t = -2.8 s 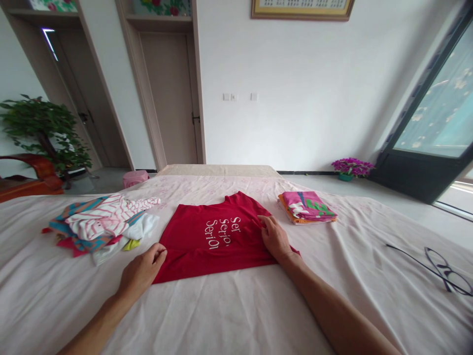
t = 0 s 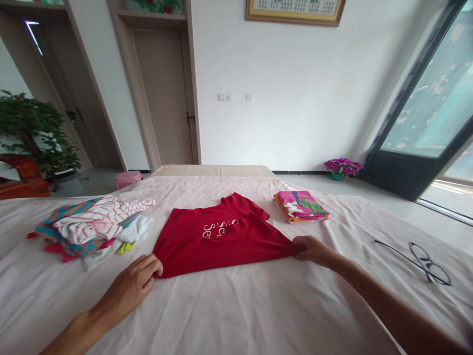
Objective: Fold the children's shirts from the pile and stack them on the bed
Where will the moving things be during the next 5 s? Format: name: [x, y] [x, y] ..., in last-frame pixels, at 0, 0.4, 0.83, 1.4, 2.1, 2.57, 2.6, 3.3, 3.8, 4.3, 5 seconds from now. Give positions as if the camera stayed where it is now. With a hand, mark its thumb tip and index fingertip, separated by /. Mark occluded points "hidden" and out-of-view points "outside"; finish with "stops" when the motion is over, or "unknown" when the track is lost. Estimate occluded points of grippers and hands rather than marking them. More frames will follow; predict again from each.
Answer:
red T-shirt with white lettering: [219, 238] [219, 238] [219, 238] [218, 237] [218, 237] [218, 237] [219, 237] [217, 238] [219, 243] [218, 246] [219, 248]
left hand: [146, 277]/[159, 276] [163, 247]/[166, 243] [164, 238]/[163, 238] [190, 265]/[191, 261] [202, 266]/[207, 246] [178, 227]/[184, 225] [177, 224]/[182, 222] [178, 213]/[179, 211] [169, 241]/[173, 230] [158, 252]/[161, 244] [155, 253]/[161, 249]
right hand: [299, 255]/[293, 253] [276, 229]/[277, 235] [273, 229]/[275, 232] [261, 245]/[255, 229] [244, 235]/[241, 222] [254, 208]/[252, 210] [254, 207]/[251, 208] [247, 202]/[244, 201] [265, 231]/[252, 224] [272, 238]/[265, 236] [279, 232]/[269, 230]

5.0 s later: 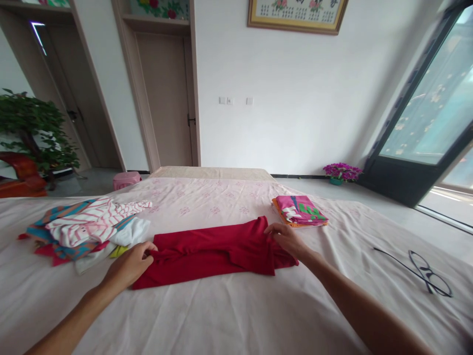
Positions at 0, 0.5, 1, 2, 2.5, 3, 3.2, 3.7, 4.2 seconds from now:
left hand: [149, 257]/[155, 252] [155, 256]/[158, 254] [155, 253]/[157, 251] [165, 223]/[162, 221] [155, 255]/[158, 250] [151, 255]/[164, 255] [199, 246]/[202, 235] [167, 253]/[168, 239] [158, 258]/[153, 248]
right hand: [276, 238]/[266, 235] [266, 215]/[264, 210] unknown

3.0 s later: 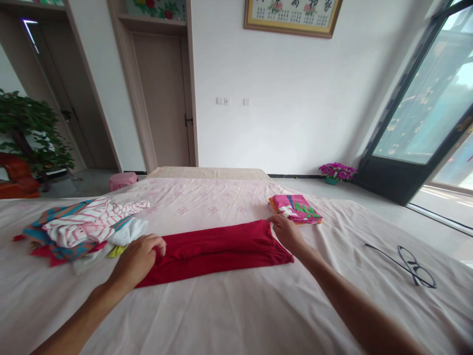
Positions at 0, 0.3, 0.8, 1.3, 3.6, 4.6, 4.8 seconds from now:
red T-shirt with white lettering: [214, 251] [214, 250] [214, 250] [212, 251] [239, 248] [226, 256] [237, 253]
left hand: [150, 254]/[162, 254] [197, 244]/[200, 234] [166, 253]/[166, 238] [157, 257]/[151, 248] unknown
right hand: [275, 226]/[266, 222] [240, 237]/[239, 224] [255, 237]/[253, 226] [264, 234]/[261, 225] [234, 247]/[236, 231] [227, 231]/[217, 234] [239, 220]/[223, 234]

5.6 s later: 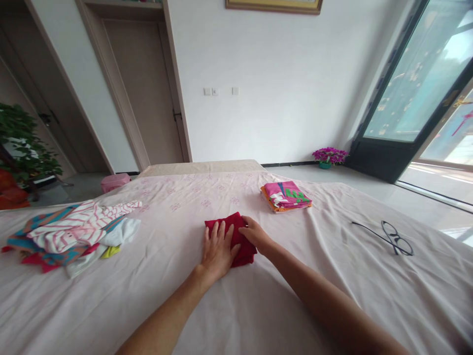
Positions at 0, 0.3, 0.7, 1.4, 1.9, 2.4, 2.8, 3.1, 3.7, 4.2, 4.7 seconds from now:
left hand: [238, 243]/[233, 225] [246, 251]/[235, 226] [224, 230]/[229, 220] [223, 230]/[227, 218] [249, 254]/[239, 229] [223, 232]/[225, 220] [226, 239]/[222, 224] [219, 249]/[214, 230] [219, 250]/[213, 230] [219, 251]/[212, 231] [208, 244]/[204, 231]
right hand: [239, 230]/[237, 218] [240, 226]/[244, 216] [247, 238]/[243, 231] [247, 254]/[242, 253] [255, 225]/[253, 226] [228, 235]/[227, 221] [234, 235]/[231, 223] [234, 231]/[242, 222] [232, 228]/[240, 232] [232, 231]/[235, 231] unknown

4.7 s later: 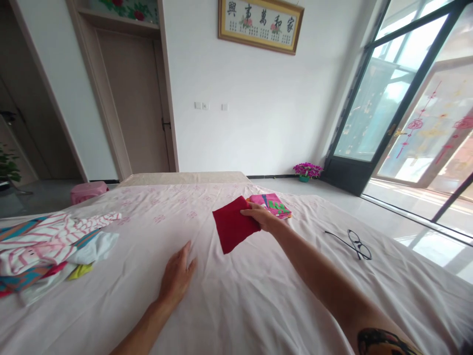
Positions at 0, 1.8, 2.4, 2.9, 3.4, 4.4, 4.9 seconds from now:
white shirt with red stripes: [41, 244] [41, 244] [41, 244] [41, 244] [63, 232] [176, 263] [197, 255]
left hand: [193, 257]/[189, 243] [195, 262]/[200, 250] [195, 263]/[201, 249] [123, 237]/[130, 225] [37, 234]/[36, 235] [131, 250]/[135, 242] [144, 258]/[153, 255]

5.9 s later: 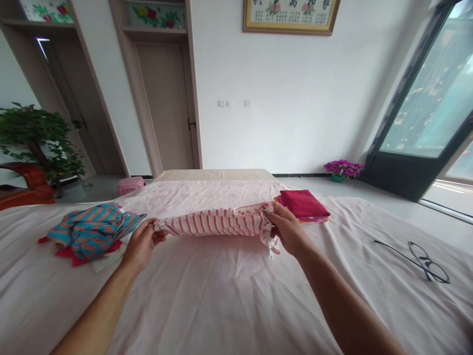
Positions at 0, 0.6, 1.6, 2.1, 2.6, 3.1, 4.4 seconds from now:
white shirt with red stripes: [216, 223] [218, 219] [220, 234] [220, 247] [220, 247] [220, 247] [221, 230]
left hand: [160, 223]/[158, 221] [172, 188]/[169, 190] [163, 262]/[167, 261] [197, 220]/[199, 215] [185, 224]/[180, 217] [191, 267]/[196, 248] [181, 229]/[180, 231]
right hand: [264, 211]/[265, 213] [260, 178]/[262, 180] [278, 254]/[274, 258] [244, 217]/[243, 208] [250, 218]/[253, 209] [252, 244]/[250, 230] [263, 223]/[259, 220]

